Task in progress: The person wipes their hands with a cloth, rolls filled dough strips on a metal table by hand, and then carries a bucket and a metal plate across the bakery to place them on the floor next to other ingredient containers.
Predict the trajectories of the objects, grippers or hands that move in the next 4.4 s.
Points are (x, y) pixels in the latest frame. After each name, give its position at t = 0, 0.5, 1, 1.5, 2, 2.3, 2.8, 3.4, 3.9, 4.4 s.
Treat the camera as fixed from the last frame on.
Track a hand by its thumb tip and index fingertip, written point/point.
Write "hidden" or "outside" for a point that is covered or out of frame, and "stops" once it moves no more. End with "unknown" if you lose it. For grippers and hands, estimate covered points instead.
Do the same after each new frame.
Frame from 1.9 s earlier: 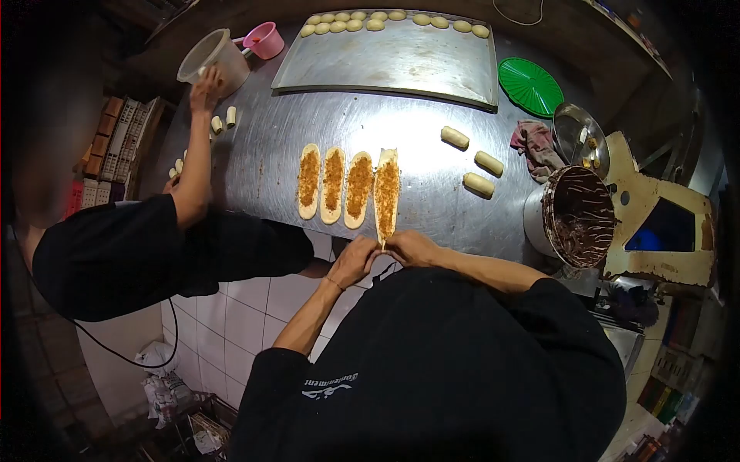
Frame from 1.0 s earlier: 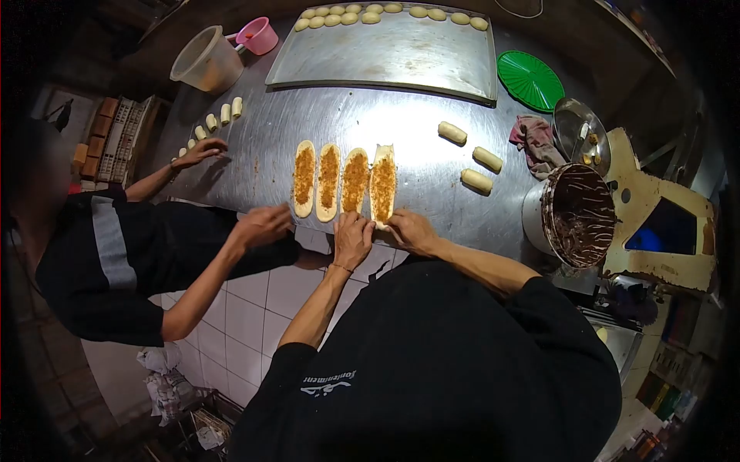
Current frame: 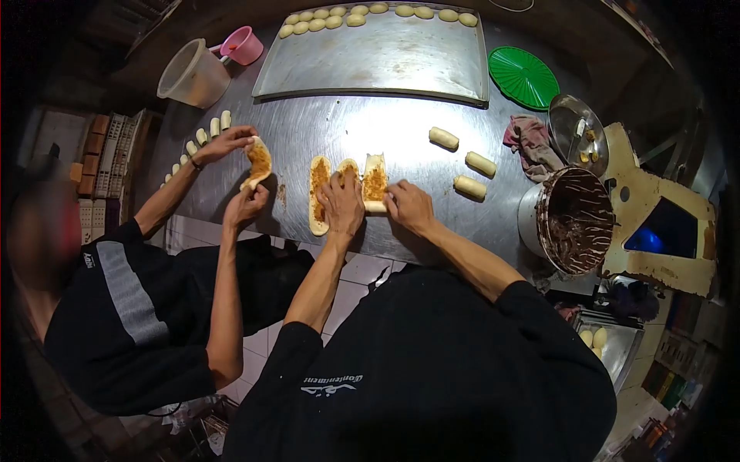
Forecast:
filled dough strip: (375, 191) (373, 182) (371, 172) (369, 157) (397, 176) (407, 195) (415, 212) (415, 198) (406, 198) (421, 163)
filled dough strip: (348, 171) (348, 171) (348, 171) (348, 171) (348, 171) (348, 171) (348, 171) (348, 171) (348, 171) (338, 198)
left hand: (357, 189)/(352, 176) (356, 169)/(352, 158) (339, 131)/(333, 122) (307, 231)/(305, 225) (339, 224)/(337, 216) (403, 201)/(399, 179) (411, 223)/(403, 199) (408, 199)/(402, 186) (388, 214)/(380, 200) (358, 226)/(355, 215)
right hand: (388, 200)/(390, 196) (385, 192)/(385, 182) (379, 170)/(380, 162) (371, 160)/(375, 149) (394, 189)/(392, 174) (410, 207)/(410, 183) (428, 222)/(427, 191) (428, 204)/(434, 190) (409, 208)/(409, 190) (417, 167)/(425, 144)

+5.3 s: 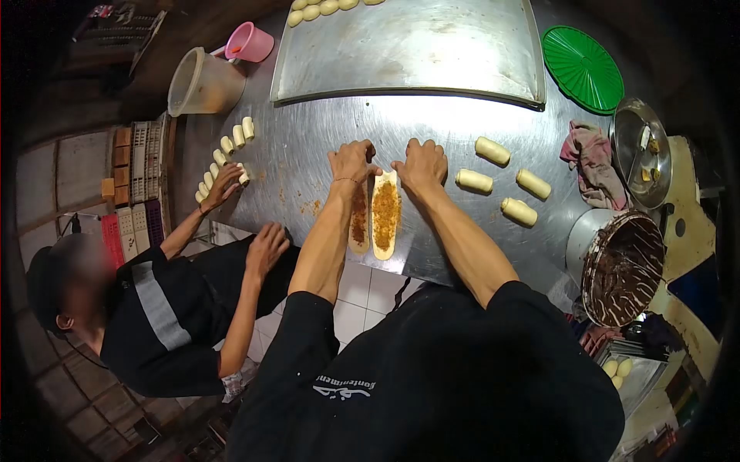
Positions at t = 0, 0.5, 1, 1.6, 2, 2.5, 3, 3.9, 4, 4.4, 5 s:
left hand: (380, 171)/(370, 154) (414, 261)/(416, 255) (390, 323)/(392, 322) (411, 352)/(415, 351) (411, 332)/(413, 314) outside outside (376, 265)/(374, 255) (375, 264)/(374, 257) (375, 266)/(373, 264) (372, 255)/(370, 249)
right hand: (395, 165)/(413, 151) (404, 175)/(407, 175) (395, 299)/(396, 294) (488, 268)/(489, 261) (437, 309)/(430, 304) (488, 325)/(478, 319) (431, 336)/(430, 329) (385, 267)/(381, 258) (384, 265)/(381, 258) (383, 262)/(387, 259) (387, 256)/(388, 249)

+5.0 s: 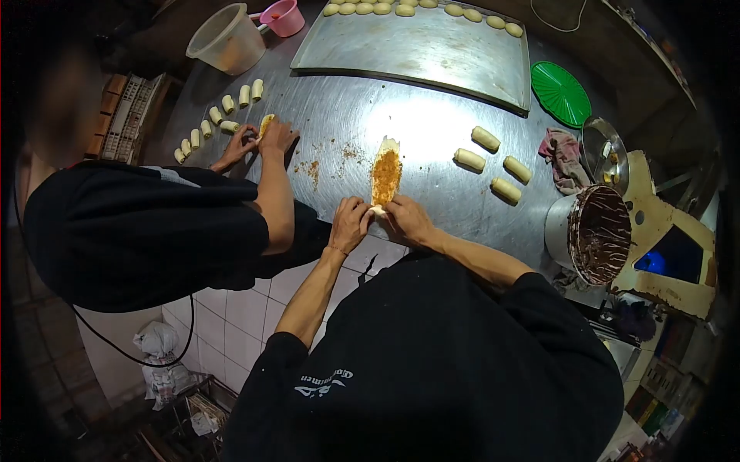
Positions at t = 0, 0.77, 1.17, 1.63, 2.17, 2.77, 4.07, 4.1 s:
filled dough strip: (385, 178) (386, 172) (388, 165) (387, 154) (388, 143) (381, 144) (421, 142) (421, 142)
left hand: (371, 213)/(369, 207) (364, 183)/(362, 179) (372, 172)/(372, 169) (373, 134)/(372, 134) (370, 123)/(368, 127) (349, 119)/(349, 121) (317, 256)/(317, 254) (329, 292)/(328, 292)
right hand: (385, 216)/(387, 210) (389, 192)/(393, 187) (396, 182)/(399, 176) (401, 151)/(403, 146) (405, 134)/(406, 130) (383, 149)/(389, 135) (409, 262)/(428, 240) (394, 267)/(407, 243)

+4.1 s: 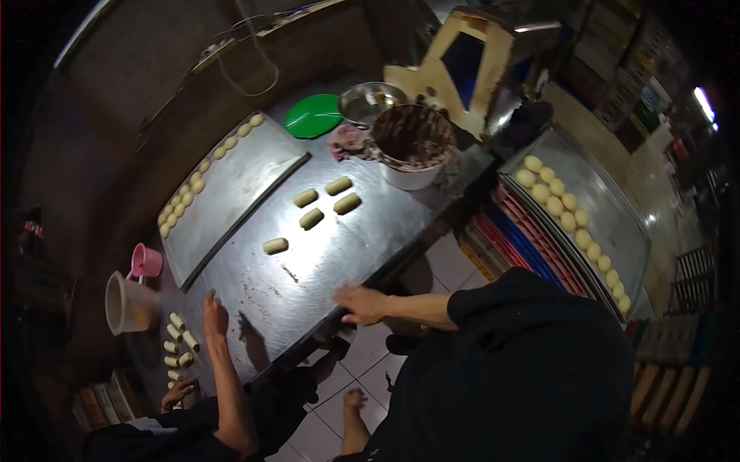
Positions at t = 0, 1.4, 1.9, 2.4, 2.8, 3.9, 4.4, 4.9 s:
grey checked cloth: hidden (478, 213) (511, 248) (594, 332) (649, 348) (668, 251) (664, 209) (643, 165)
left hand: (358, 389)/(359, 390) (454, 210)/(458, 212) (492, 260)/(487, 246) (609, 311)/(607, 314) (656, 336)/(655, 335) (669, 247)/(662, 242) (665, 200)/(654, 201) (647, 155)/(632, 157)
right hand: (345, 320)/(335, 300) (502, 191)/(473, 193) (536, 267)/(527, 239) (601, 334)/(597, 323) (619, 385)/(619, 383) (674, 249)/(671, 245) (668, 199)/(667, 202) (635, 164)/(628, 165)

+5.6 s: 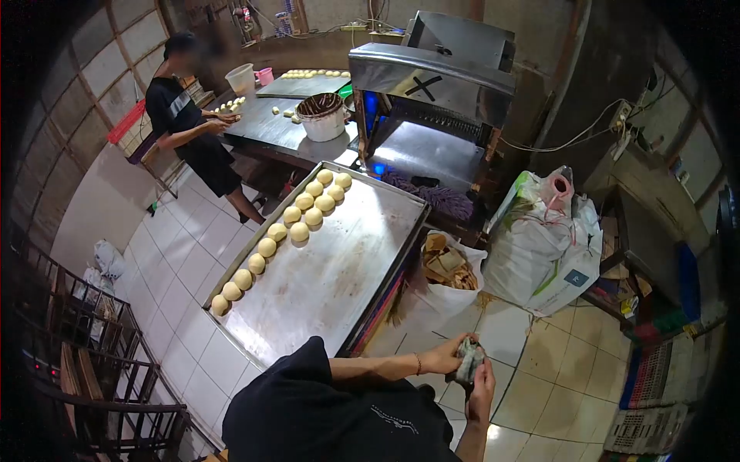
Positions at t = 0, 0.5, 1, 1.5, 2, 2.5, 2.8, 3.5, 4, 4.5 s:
grey checked cloth: (467, 360) (443, 410) (317, 418) (175, 413) (171, 322) (175, 251) (179, 225) (221, 159) (254, 131) (251, 133)
left hand: (469, 363)/(479, 340) (449, 406)/(442, 397) (320, 421)/(328, 418) (180, 424)/(180, 411) (158, 340)/(165, 336) (172, 252)/(181, 251) (178, 219)/(183, 219) (226, 147)/(231, 147) (261, 124)/(265, 126) (254, 125)/(257, 129)
right hand: (485, 364)/(485, 351) (442, 410)/(448, 394) (318, 430)/(317, 402) (182, 422)/(175, 400) (167, 325)/(179, 316) (164, 256)/(178, 244) (175, 215)/(186, 209) (321, 123)/(324, 124) (350, 95)/(350, 95) (347, 94)/(349, 96)

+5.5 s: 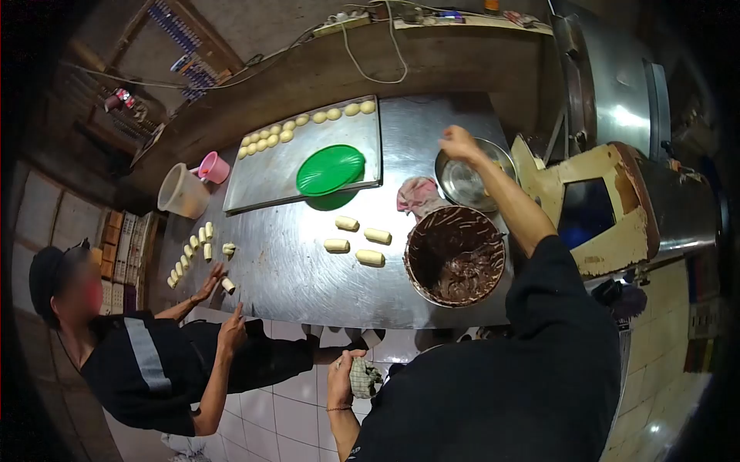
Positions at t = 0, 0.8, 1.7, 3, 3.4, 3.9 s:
grey checked cloth: (364, 378) (441, 321) (363, 447) outside hidden hidden
round metal plate: (475, 176) (462, 97) outside hidden hidden hidden
white bucket of chocolate: (454, 255) (454, 254) (427, 414) outside hidden hidden
left hand: (349, 353)/(362, 353) (443, 293)/(451, 303) (380, 434)/(382, 440) outside unknown
right hand: (448, 145)/(448, 139) (499, 148)/(493, 150) outside outside unknown

